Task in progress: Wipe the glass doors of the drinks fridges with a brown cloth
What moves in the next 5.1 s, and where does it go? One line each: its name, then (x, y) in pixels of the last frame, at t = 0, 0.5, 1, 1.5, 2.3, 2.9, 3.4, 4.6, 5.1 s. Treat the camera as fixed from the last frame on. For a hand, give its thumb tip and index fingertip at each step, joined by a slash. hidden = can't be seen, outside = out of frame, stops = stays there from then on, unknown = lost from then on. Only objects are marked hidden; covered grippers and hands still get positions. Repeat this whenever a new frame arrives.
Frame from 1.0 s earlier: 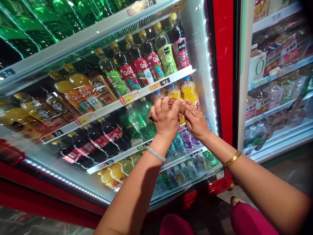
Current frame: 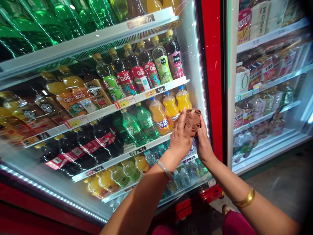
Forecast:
brown cloth: (192, 122) (190, 123) (186, 123) (181, 141) (168, 170) (154, 178) (147, 183) (151, 174) (155, 174)
left hand: (189, 130)/(192, 113) (182, 143)/(172, 125) (178, 156)/(171, 144) (178, 164)/(173, 153) (155, 175)/(147, 168) (142, 180)/(134, 173) (134, 185)/(125, 180) stops
right hand: (195, 134)/(202, 118) (190, 132)/(187, 122) (188, 133)/(184, 123) (181, 149)/(179, 139) (171, 177)/(161, 176) (157, 183)/(148, 185) (149, 188)/(140, 192) (156, 175)/(146, 175) (161, 177)/(150, 177)

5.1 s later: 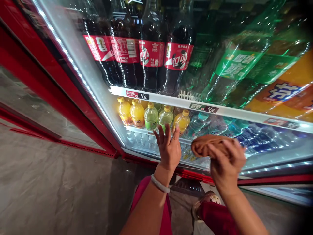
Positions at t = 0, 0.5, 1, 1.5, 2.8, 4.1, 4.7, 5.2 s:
brown cloth: (213, 146) (212, 148) (220, 149) (224, 138) hidden hidden hidden hidden
left hand: (172, 137)/(177, 126) (182, 141)/(190, 130) (197, 146)/(206, 134) (197, 141)/(206, 128) unknown
right hand: (214, 152)/(209, 145) (213, 154)/(207, 149) (218, 155)/(212, 150) (225, 149)/(221, 141) unknown

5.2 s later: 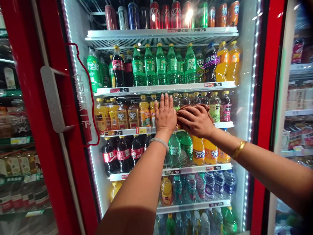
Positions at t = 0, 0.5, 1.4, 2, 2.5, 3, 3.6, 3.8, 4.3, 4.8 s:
brown cloth: (194, 116) (195, 116) (201, 94) (198, 105) (201, 96) (197, 114) (205, 105) (199, 95) (206, 100) (205, 107)
right hand: (182, 124)/(176, 118) (184, 118)/(184, 117) (188, 93)/(187, 89) (185, 101)/(186, 98) (188, 91)/(189, 90) (183, 112)/(183, 111) (191, 103)/(192, 101) (185, 90)/(188, 89) (192, 94)/(194, 93) (191, 104)/(193, 102)

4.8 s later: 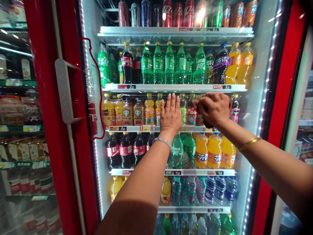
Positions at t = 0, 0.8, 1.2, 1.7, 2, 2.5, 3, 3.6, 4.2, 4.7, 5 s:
brown cloth: (212, 109) (204, 98) (202, 114) (210, 116) (213, 99) (219, 105) (230, 102) (240, 103) (214, 111) (199, 117) (199, 109)
right hand: (198, 105)/(200, 103) (191, 94)/(193, 92) (190, 114)/(190, 113) (194, 118)/(194, 116) (201, 92)/(203, 91) (205, 103)/(206, 100) (219, 95)/(222, 95) (237, 92)/(238, 92) (204, 104)/(206, 102) (186, 113)/(186, 112) (186, 103)/(186, 101)

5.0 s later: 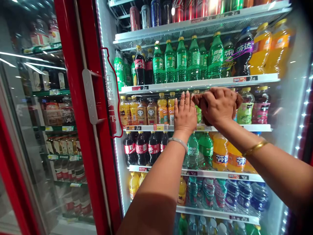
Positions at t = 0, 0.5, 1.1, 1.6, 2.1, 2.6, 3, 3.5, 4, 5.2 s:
brown cloth: (217, 105) (216, 102) (209, 108) (210, 132) (210, 145) (215, 134) (238, 130) (239, 153) (245, 150) (260, 148)
left hand: (193, 108)/(192, 95) (192, 108)/(192, 96) (179, 127)/(179, 114) (179, 127)/(179, 114) (179, 127)/(179, 114) (178, 127)/(180, 113) (178, 127)/(180, 113) (177, 127)/(178, 114) (222, 150)/(223, 133) (222, 163)/(225, 152)
right hand: (202, 99)/(202, 98) (200, 95)/(204, 93) (192, 106)/(193, 105) (193, 135)/(193, 134) (196, 147)/(193, 146) (199, 132)/(199, 129) (219, 125)/(223, 122) (221, 151)/(219, 147) (226, 149)/(224, 145) (243, 143)/(241, 132)

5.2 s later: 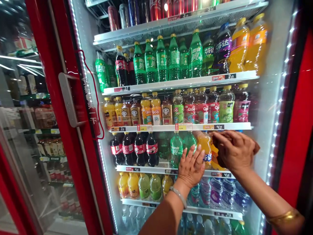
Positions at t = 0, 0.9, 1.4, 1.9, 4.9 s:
brown cloth: (234, 148) hidden hidden (224, 79) hidden
left hand: (201, 163)/(204, 152) (198, 160)/(202, 151) (235, 122)/(234, 106) (225, 98)/(207, 81) (76, 113)/(71, 93)

